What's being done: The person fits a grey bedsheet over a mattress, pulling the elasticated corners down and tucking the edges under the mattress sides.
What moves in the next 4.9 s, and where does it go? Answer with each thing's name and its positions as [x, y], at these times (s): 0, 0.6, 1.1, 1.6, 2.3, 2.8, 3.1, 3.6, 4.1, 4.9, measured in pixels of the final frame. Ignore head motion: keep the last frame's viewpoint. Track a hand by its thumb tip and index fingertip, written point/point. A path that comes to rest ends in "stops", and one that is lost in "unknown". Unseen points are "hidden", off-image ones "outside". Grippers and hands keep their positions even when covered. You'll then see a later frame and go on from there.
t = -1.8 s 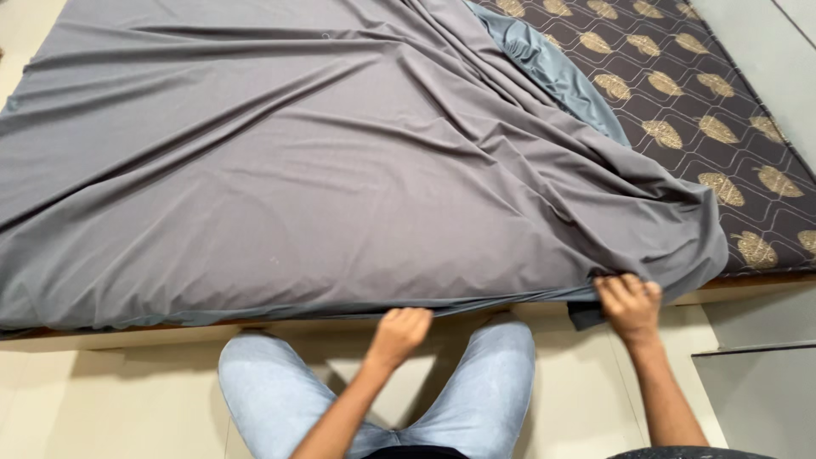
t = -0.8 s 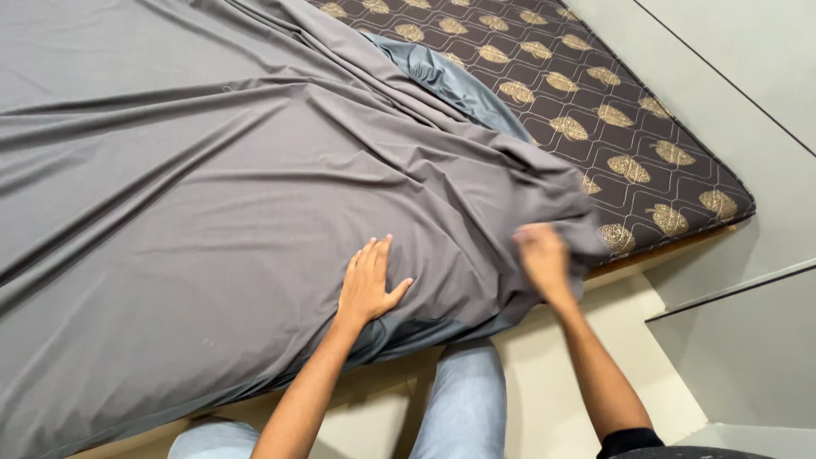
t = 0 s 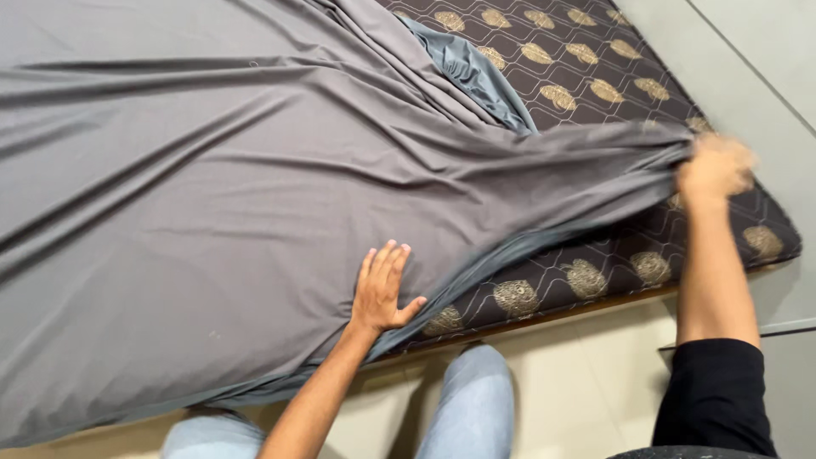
grey fitted bedsheet: [268, 185] [257, 201] [239, 220] [233, 222] [215, 239] [222, 238] [220, 237] [227, 226] [211, 245] [193, 241]
left hand: [425, 298]/[404, 246] [420, 282]/[406, 253] [335, 409]/[327, 392] [322, 397]/[323, 375] [336, 427]/[337, 415] [250, 426]/[246, 416] [272, 406]/[272, 400] [284, 398]/[271, 397] [212, 445]/[191, 426] [150, 451]/[123, 443]
right hand: [679, 166]/[684, 163] [463, 319]/[459, 299] [609, 302]/[603, 293] [535, 317]/[541, 315] [372, 401]/[358, 390] [396, 384]/[377, 373] [402, 376]/[392, 365] [380, 366]/[391, 357] [340, 425]/[334, 396] outside/[213, 444]

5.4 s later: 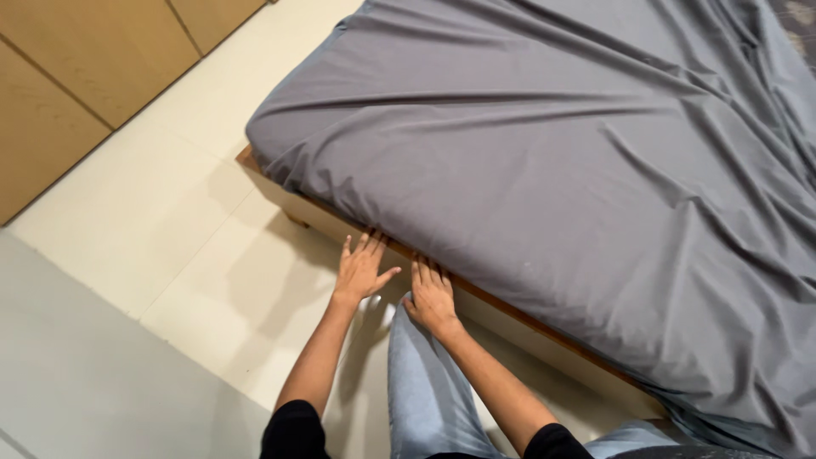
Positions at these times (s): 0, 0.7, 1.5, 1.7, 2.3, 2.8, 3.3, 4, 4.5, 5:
grey fitted bedsheet: [567, 166] [563, 155] [570, 150] [583, 151] [587, 156] [603, 177] [592, 193] [616, 209] [617, 205] [622, 188]
left hand: [400, 269]/[383, 232] [397, 266]/[394, 237] [389, 187]/[368, 161] [396, 178]/[387, 172] [431, 259]/[411, 223] [456, 284]/[455, 275] [477, 304]/[476, 308] [507, 336]/[508, 326] [555, 352]/[533, 357] [607, 289]/[602, 243]
right hand: [401, 301]/[415, 256] [389, 285]/[395, 243] [502, 247]/[513, 223] [501, 242]/[508, 241] [542, 304]/[560, 276] [587, 327]/[594, 320] [612, 371]/[607, 364] [651, 403]/[663, 400] [758, 401]/[771, 405] [805, 388]/outside

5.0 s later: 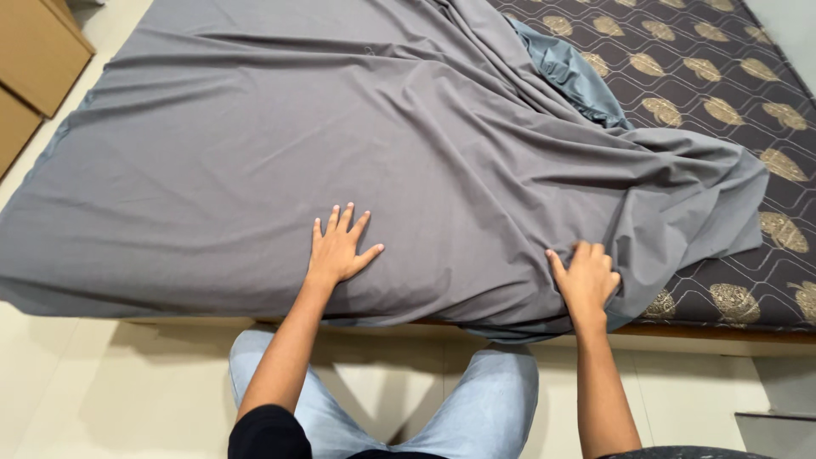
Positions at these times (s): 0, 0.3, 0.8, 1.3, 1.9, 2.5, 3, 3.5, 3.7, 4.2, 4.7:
grey fitted bedsheet: [351, 159] [352, 160] [346, 161] [327, 167] [324, 169] [330, 166] [316, 170] [321, 174] [331, 178] [310, 168] [312, 157]
left hand: [381, 249]/[365, 212] [383, 253]/[367, 213] [384, 252]/[367, 212] [371, 281]/[362, 284] [351, 332]/[359, 317] [368, 327]/[368, 315] [339, 341]/[337, 322] [322, 347]/[317, 326] [273, 346]/[256, 322] [239, 332]/[226, 313] [174, 318]/[154, 293]
right hand: [550, 253]/[577, 249] [602, 251]/[609, 260] [600, 220]/[606, 223] [445, 332]/[443, 321] [473, 325]/[467, 319] [461, 326]/[465, 321] [382, 353]/[394, 317] [335, 367]/[340, 336] [290, 363]/[292, 321] [259, 354]/[259, 320] [200, 357]/[189, 305]

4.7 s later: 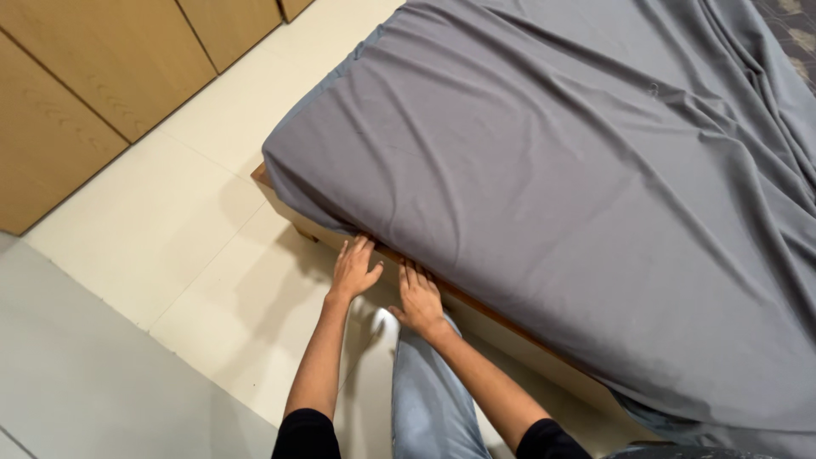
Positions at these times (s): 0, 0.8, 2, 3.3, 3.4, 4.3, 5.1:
grey fitted bedsheet: [580, 185] [571, 183] [586, 189] [582, 185] [583, 182] [595, 199] [604, 197]
left hand: [380, 265]/[373, 236] [335, 246]/[328, 218] [470, 203]/[457, 163] [491, 166]/[472, 134] [517, 168]/[487, 131] [662, 295]/[649, 246] [654, 291]/[645, 243]
right hand: [391, 310]/[404, 263] [366, 294]/[373, 244] [567, 262]/[578, 230] [630, 209]/[649, 196] [626, 209]/[649, 190] [710, 235]/[722, 218] outside

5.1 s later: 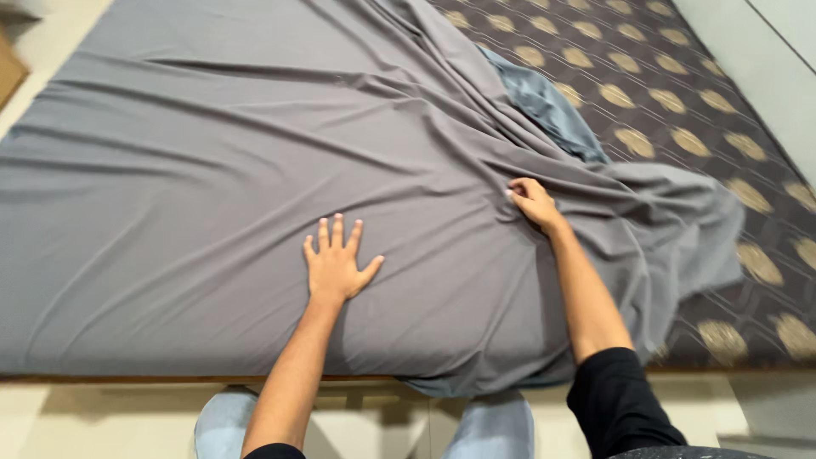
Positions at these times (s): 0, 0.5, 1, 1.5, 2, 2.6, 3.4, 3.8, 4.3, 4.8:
grey fitted bedsheet: [312, 191] [347, 183] [327, 174] [300, 175] [305, 175] [359, 179] [367, 186] [363, 184] [362, 180] [375, 183]
left hand: [381, 258]/[357, 219] [395, 241]/[374, 213] [439, 258]/[423, 237] [444, 266]/[429, 232] [449, 268]/[429, 235] [449, 268]/[426, 235] [446, 269]/[423, 236] [445, 273]/[429, 242] [440, 246]/[436, 240] [441, 229]/[438, 225]
right hand: [513, 192]/[517, 185] [633, 287]/[647, 275] [577, 272]/[600, 260] [511, 262]/[508, 237] [520, 267]/[521, 252] [718, 301]/[740, 291] [733, 365]/[761, 355] [667, 323]/[727, 313] [687, 272]/[703, 274] [690, 254]/[705, 261]

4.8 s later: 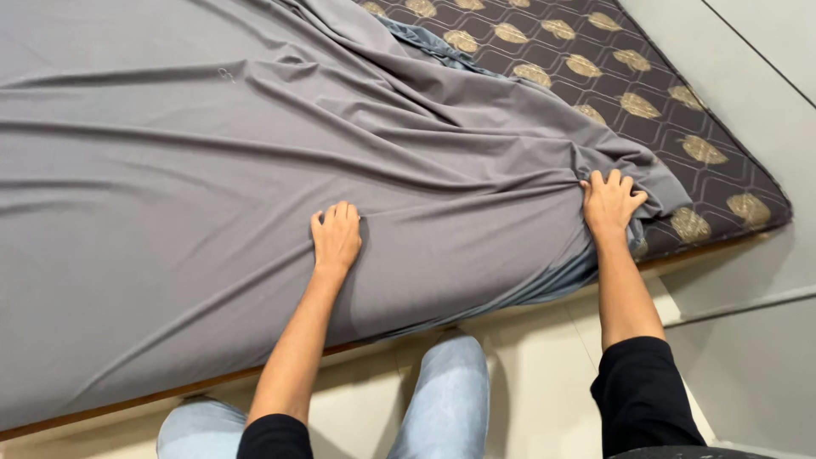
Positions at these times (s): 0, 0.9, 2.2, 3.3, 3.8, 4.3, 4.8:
grey fitted bedsheet: [274, 191] [258, 198] [237, 214] [220, 217] [221, 223] [218, 224] [197, 226]
left hand: [355, 219]/[351, 216] [356, 220]/[334, 193] [379, 338]/[370, 332] [395, 371]/[398, 344] [399, 362]/[396, 337] [382, 380]/[371, 354] [340, 398]/[322, 372]
right hand: [582, 180]/[596, 183] [556, 172]/[577, 153] [462, 318]/[463, 321] [459, 335]/[461, 327] [409, 360]/[423, 323] [390, 376]/[401, 335] [355, 398]/[362, 351]

